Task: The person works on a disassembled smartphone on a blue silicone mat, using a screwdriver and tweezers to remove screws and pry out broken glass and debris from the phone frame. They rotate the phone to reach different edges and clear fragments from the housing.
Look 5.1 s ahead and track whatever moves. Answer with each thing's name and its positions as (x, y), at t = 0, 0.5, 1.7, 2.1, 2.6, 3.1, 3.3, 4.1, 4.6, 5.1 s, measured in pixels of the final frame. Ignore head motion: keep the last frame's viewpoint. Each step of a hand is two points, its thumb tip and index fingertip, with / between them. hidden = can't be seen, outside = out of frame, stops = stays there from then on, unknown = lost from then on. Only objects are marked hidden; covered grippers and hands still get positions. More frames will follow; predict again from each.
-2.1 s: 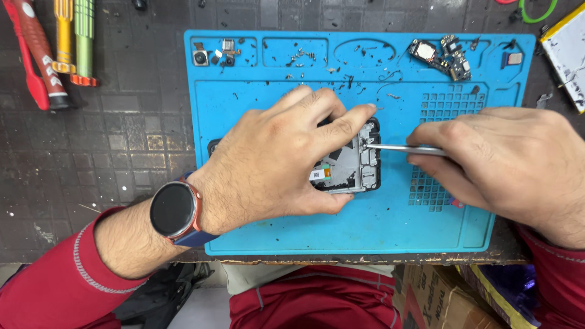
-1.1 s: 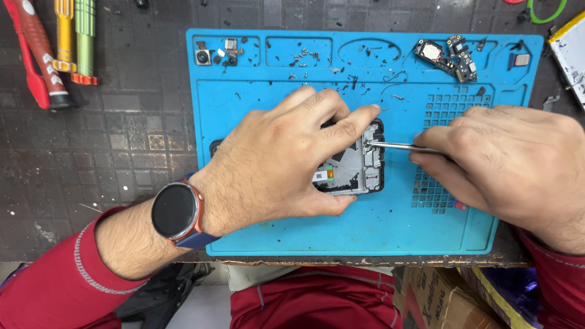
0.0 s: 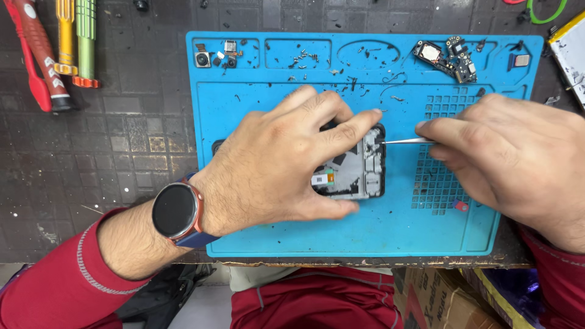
disassembled smartphone frame: (301, 167) (302, 173) (306, 174) (306, 164) (309, 161) (309, 158) (309, 158) (311, 150) (308, 160) (304, 163)
silver metal tweezers: (425, 141) (401, 154) (395, 153) (508, 94) (473, 110) (466, 123) (464, 124) (456, 125) (533, 86) (529, 142)
left hand: (351, 201)/(381, 115) (362, 166)/(354, 153) (351, 188)/(334, 166) (326, 157)/(318, 152) (344, 129)/(344, 119) (305, 132)/(271, 144) (302, 128)/(281, 132) (352, 134)/(325, 17) (346, 209)/(379, 112) (344, 206)/(385, 140)
right hand: (429, 149)/(424, 126) (422, 149)/(412, 140) (428, 156)/(403, 137) (492, 101)/(492, 86) (481, 97)/(471, 86) (476, 107)/(461, 102) (475, 109)/(462, 102) (464, 108)/(451, 104) (531, 102)/(523, 102) (490, 139)/(488, 104)

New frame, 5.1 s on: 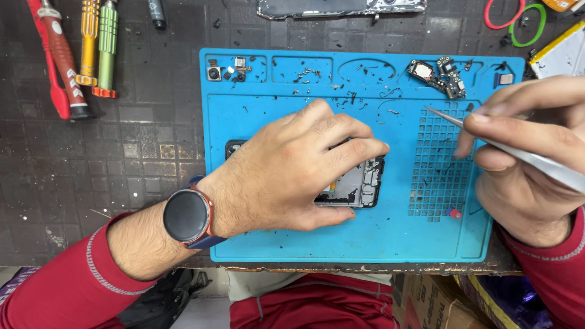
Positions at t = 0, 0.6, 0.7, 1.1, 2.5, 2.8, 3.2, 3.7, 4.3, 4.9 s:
silver metal tweezers: (516, 154) (471, 175) (471, 180) (469, 196) (462, 202) (463, 206) (454, 206) (465, 194) (473, 188) (473, 171)
left hand: (343, 214)/(383, 151) (345, 217)/(372, 147) (345, 218)/(372, 145) (345, 217)/(373, 146) (345, 217)/(371, 143) (346, 217)/(372, 142) (343, 218)/(370, 139) (344, 217)/(370, 143) (336, 220)/(373, 148) (334, 221)/(377, 151)
right hand: (481, 151)/(478, 119) (407, 175)/(448, 155) (405, 176)/(445, 160) (399, 182)/(440, 169) (397, 183)/(440, 176) (396, 186)/(440, 183) (391, 186)/(440, 190) (396, 180)/(433, 169) (396, 181)/(414, 164) (402, 176)/(414, 159)

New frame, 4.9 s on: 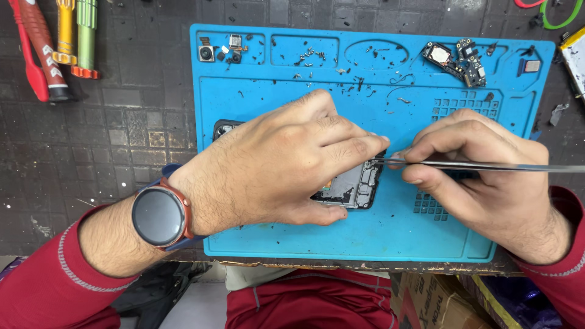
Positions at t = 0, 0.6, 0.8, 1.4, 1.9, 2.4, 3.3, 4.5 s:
silver metal tweezers: (484, 166) (485, 180) (480, 209) (486, 212) (480, 190) (480, 191) (483, 195) (486, 204)
left hand: (334, 214)/(382, 142) (334, 217)/(385, 144) (339, 217)/(385, 145) (333, 218)/(381, 144) (334, 218)/(383, 141) (337, 217)/(380, 142) (340, 217)/(381, 142) (356, 161)/(358, 150)
right hand: (407, 169)/(422, 151) (402, 173)/(423, 158) (400, 187)/(410, 173) (412, 190)/(437, 177) (400, 182)/(423, 161) (397, 181)/(424, 165) (408, 183)/(444, 172) (415, 192)/(456, 170)

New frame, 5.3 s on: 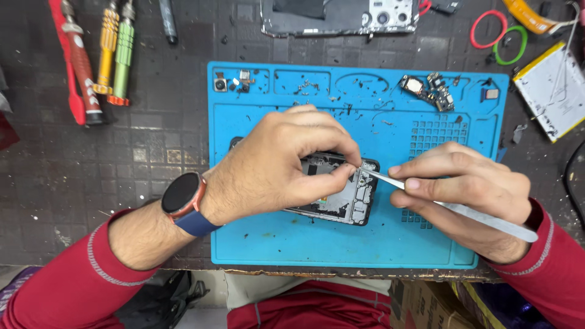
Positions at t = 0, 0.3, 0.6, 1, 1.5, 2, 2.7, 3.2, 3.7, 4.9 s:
disassembled smartphone frame: (302, 181) (302, 180) (302, 180) (301, 181) (314, 174) (309, 176) (309, 176) (310, 177) (310, 176) (295, 200)
silver metal tweezers: (448, 204) (445, 201) (480, 212) (400, 246) (405, 223) (500, 178) (454, 203) (446, 205) (457, 187) (499, 174)
left hand: (346, 174)/(350, 165) (340, 176)/(340, 161) (340, 176)/(340, 161) (338, 168)/(336, 157) (336, 171)/(333, 156) (352, 172)/(364, 151) (351, 174)/(349, 166) (340, 177)/(341, 170) (330, 161)/(328, 158) (266, 238)/(297, 152)
right hand: (395, 198)/(413, 181) (392, 196)/(415, 180) (414, 204)/(421, 189) (373, 232)/(365, 217) (393, 206)/(383, 192) (497, 197)/(452, 170) (411, 203)/(415, 199) (407, 209)/(410, 203) (437, 196)/(432, 183) (489, 178)/(483, 163)

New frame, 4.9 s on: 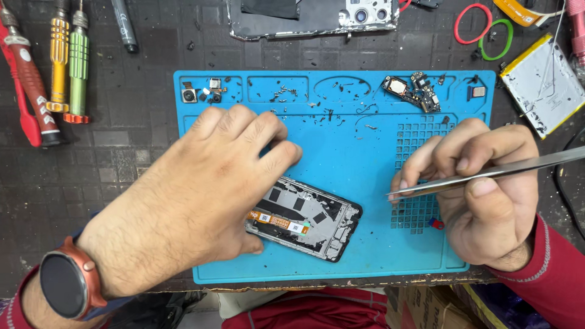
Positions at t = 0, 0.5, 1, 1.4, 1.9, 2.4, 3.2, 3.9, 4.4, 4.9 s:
disassembled smartphone frame: (282, 208) (291, 214) (308, 210) (313, 177) (252, 173) (270, 168) (265, 148) (271, 164) stops
silver metal tweezers: (489, 173) (463, 172) (396, 180) (418, 186) (407, 166) (422, 143) (400, 146) (423, 138) (417, 149) (413, 150)
left hand: (255, 247)/(281, 158) (262, 240)/(285, 177) (282, 234)/(319, 157) (296, 289)/(210, 38) (294, 205)/(318, 162) (305, 192)/(306, 145) (309, 168)/(300, 109) (297, 184)/(302, 132) (299, 186)/(303, 134) (310, 186)/(312, 133)
right hand: (479, 178)/(472, 162) (433, 188)/(428, 174) (380, 201)/(376, 186) (397, 203)/(383, 190) (398, 192)/(388, 188) (412, 162)/(396, 164) (377, 156)/(373, 133) (387, 166)/(392, 133) (380, 177)/(394, 154) (375, 180)/(387, 156)

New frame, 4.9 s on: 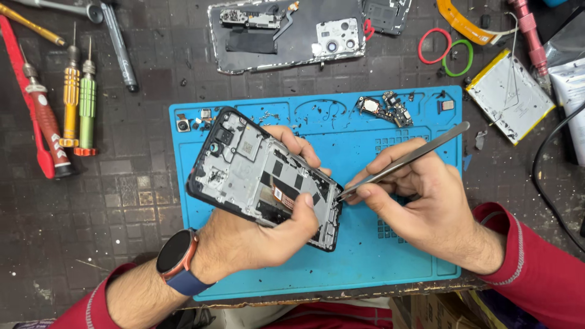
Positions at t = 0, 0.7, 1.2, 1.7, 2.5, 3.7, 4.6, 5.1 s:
silver metal tweezers: (402, 162) (379, 139) (387, 140) (414, 171) (424, 183) (450, 164) (497, 131) (505, 148)
left hand: (304, 202)/(301, 151) (324, 221)/(303, 156) (311, 209)/(303, 146) (312, 204)/(304, 142) (315, 207)/(305, 148) (305, 205)/(308, 145) (295, 203)/(304, 145) (293, 203)/(313, 147)
right hand: (368, 193)/(377, 168) (357, 180)/(351, 174) (361, 182)/(354, 172) (364, 202)/(368, 182) (366, 207)/(373, 189) (388, 182)/(399, 174) (474, 132)/(466, 127) (420, 147)/(459, 131)

